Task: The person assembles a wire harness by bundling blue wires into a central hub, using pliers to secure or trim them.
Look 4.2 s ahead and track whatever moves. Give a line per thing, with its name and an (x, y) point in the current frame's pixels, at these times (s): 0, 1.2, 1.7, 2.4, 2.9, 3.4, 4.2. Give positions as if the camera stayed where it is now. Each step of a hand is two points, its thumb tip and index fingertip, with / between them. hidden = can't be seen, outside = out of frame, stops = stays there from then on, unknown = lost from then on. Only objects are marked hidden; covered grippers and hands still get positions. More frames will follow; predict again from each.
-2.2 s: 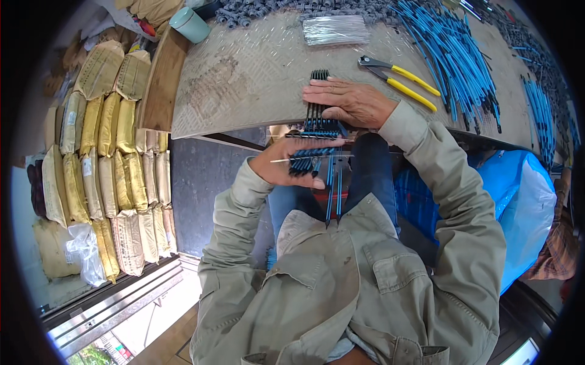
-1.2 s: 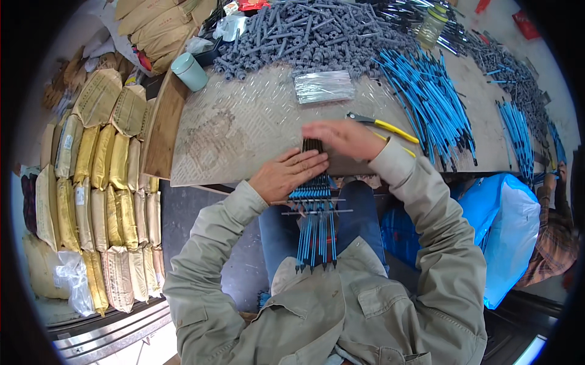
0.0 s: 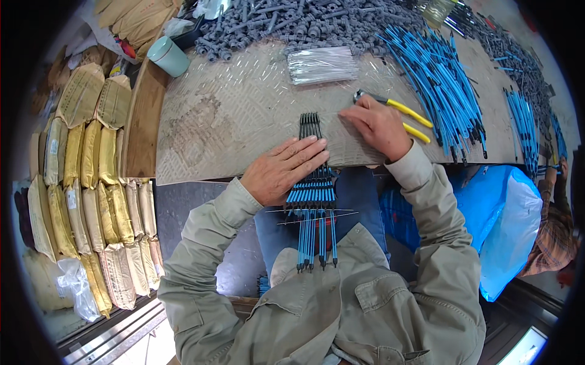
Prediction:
bundle of blue ribs with black tips: (313, 190) (318, 190) (318, 193) (315, 210) (316, 197) (318, 192) (366, 216)
left hand: (300, 177)/(326, 153) (300, 182)/(327, 155) (308, 195)/(330, 155) (321, 197)/(328, 151) (325, 188)/(322, 143) (322, 182)/(323, 149) (352, 209)/(352, 194)
right hand: (352, 120)/(343, 114) (327, 113)/(327, 110) (335, 110)/(333, 106) (320, 213)/(323, 205) (337, 201)/(345, 178) (303, 194)/(290, 169) (359, 210)/(348, 199)

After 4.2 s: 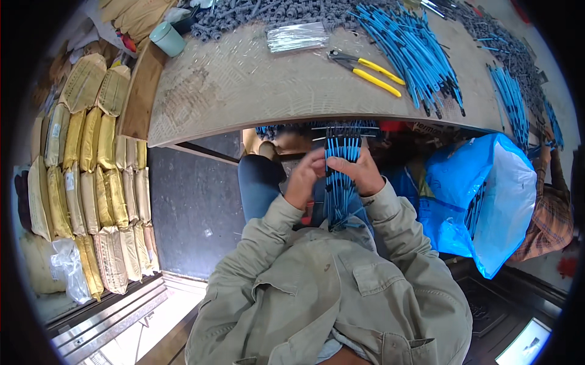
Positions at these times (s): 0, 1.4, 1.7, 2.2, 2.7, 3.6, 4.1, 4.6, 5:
bundle of blue ribs with black tips: (341, 173) (339, 163) (333, 177) (342, 188) (345, 186) (339, 185) (333, 188) (335, 195) (330, 195)
gray plastic hub: hidden (255, 91) (299, 145) (314, 146) (322, 143) (316, 147) (306, 151) (308, 162) (303, 167)
left hand: (327, 169)/(327, 156) (254, 87)/(258, 76) (294, 145)/(300, 124) (310, 155)/(311, 128) (317, 163)/(313, 132) (317, 167)/(313, 138) (315, 167)/(304, 140) (313, 176)/(304, 149) (305, 179)/(304, 155)
right hand: (329, 162)/(319, 153) (330, 165)/(319, 163) (321, 172)/(308, 161) (330, 183)/(317, 169) (333, 179)/(322, 166) (324, 182)/(323, 170) (320, 184)/(313, 167) (323, 186)/(323, 165) (320, 188)/(322, 172)

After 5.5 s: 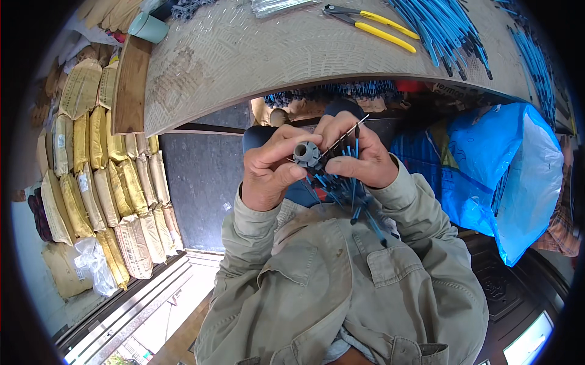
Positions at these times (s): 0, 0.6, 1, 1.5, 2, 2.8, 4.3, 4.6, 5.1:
bundle of blue ribs with black tips: (340, 181) (336, 182) (335, 184) (334, 187) (329, 184) (338, 195) (331, 161) (335, 163) (316, 146)
gray plastic hub: (306, 154) (297, 162) (301, 168) (305, 169) (304, 163) (315, 182) (300, 133) (302, 136) (277, 129)
left hand: (304, 173)/(312, 137) (291, 179)/(300, 143) (291, 188)/(309, 154) (294, 188)/(312, 155) (291, 179)/(311, 152) (295, 196)/(318, 165) (304, 145)/(300, 119) (307, 150)/(302, 123) (289, 135)/(281, 112)
right hand: (331, 166)/(330, 148) (322, 176)/(322, 165) (321, 183)/(322, 171) (324, 191)/(329, 176) (323, 175)/(321, 165) (330, 198)/(331, 179) (325, 152)/(326, 131) (323, 163)/(322, 141) (318, 155)/(321, 121)

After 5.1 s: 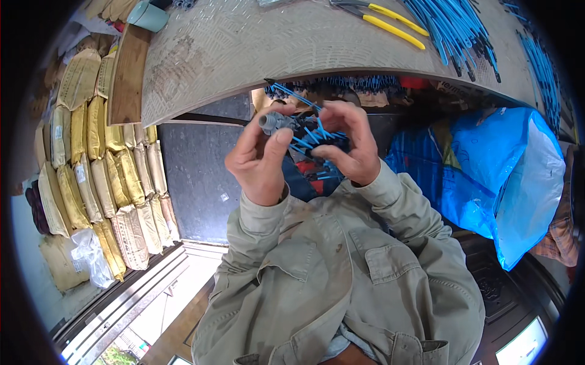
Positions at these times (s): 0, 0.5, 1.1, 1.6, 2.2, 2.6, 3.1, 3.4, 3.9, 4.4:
bundle of blue ribs with black tips: (316, 141) (330, 134) (314, 158) (310, 154) (306, 168) (320, 161) (314, 163) (313, 154) (315, 156) (319, 158)
gray plastic hub: (276, 123) (298, 104) (268, 122) (279, 130) (280, 129) (278, 116) (274, 125) (272, 125) (279, 121) (282, 118)
left hand: (289, 130)/(281, 106) (310, 114)/(297, 91) (282, 129)/(272, 104) (290, 139)/(280, 114) (292, 136)/(281, 114) (292, 127)/(281, 103) (290, 136)/(278, 112) (286, 133)/(275, 108) (292, 130)/(281, 106) (297, 129)/(286, 104)
right hand: (319, 151)/(323, 116) (320, 193)/(325, 163) (331, 151)/(335, 132) (321, 135)/(317, 118) (322, 129)/(316, 114) (330, 121)/(321, 108) (325, 126)/(323, 114) (324, 124)/(322, 112) (330, 122)/(327, 112) (334, 121)/(331, 110)

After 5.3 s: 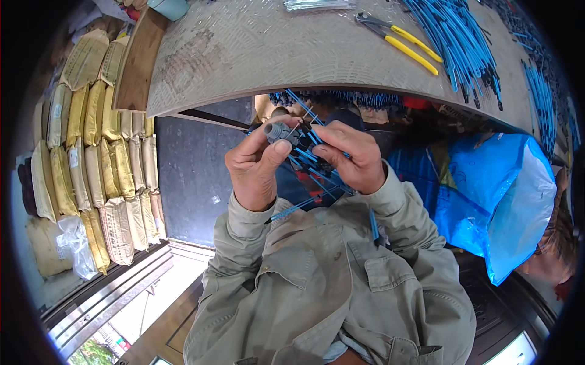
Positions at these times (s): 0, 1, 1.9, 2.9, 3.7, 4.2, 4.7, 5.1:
bundle of blue ribs with black tips: (313, 157) (316, 172) (318, 173) (316, 190) (336, 185) (264, 217) (271, 237) (275, 223)
gray plastic hub: (280, 133) (287, 160) (287, 180) (280, 187) (301, 191) (208, 216) (259, 274) (282, 282)
left hand: (287, 143)/(288, 120) (293, 171)/(294, 139) (302, 187)/(291, 156) (293, 193)/(289, 167) (323, 181)/(311, 173) (231, 206)/(217, 200) (283, 263)/(268, 264) (297, 273)/(294, 274)
right hand: (319, 151)/(315, 126) (321, 173)/(317, 148) (330, 183)/(316, 165) (328, 188)/(316, 179) (339, 181)/(336, 176) (312, 111)/(306, 112) (263, 149)/(249, 192) (240, 178)/(245, 201)

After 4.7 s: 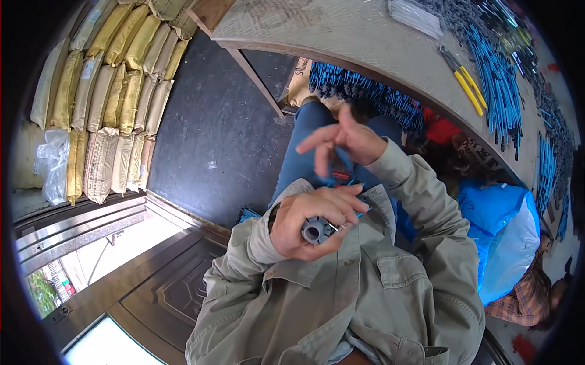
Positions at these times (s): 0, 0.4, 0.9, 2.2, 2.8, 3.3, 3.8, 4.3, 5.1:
bundle of blue ribs with black tips: (346, 190) (340, 181) (354, 177) (327, 139) (324, 146) hidden hidden hidden hidden
gray plastic hub: (315, 231) (337, 245) (320, 174) (310, 124) (308, 126) (316, 139) (306, 134) (315, 134) (328, 153)
yellow-handled pliers: (463, 78) (463, 78) (463, 78) hidden (443, 67) (387, 119) (372, 130) (381, 93) (396, 158)
left hand: (340, 225)/(342, 217) (348, 240)/(360, 236) (344, 170)/(347, 160) (329, 125)/(321, 111) (327, 126)/(318, 112) (335, 140)/(327, 118) (328, 133)/(318, 116) (330, 139)/(323, 115) (343, 164)/(349, 124)
right hand: (344, 110)/(299, 150) (316, 126)/(296, 156) (322, 139)/(311, 145) (476, 63)/(479, 64) (423, 90)/(419, 79) (414, 120)/(400, 95) (392, 140)/(387, 123) (384, 73)/(389, 59) (433, 198)/(416, 163)

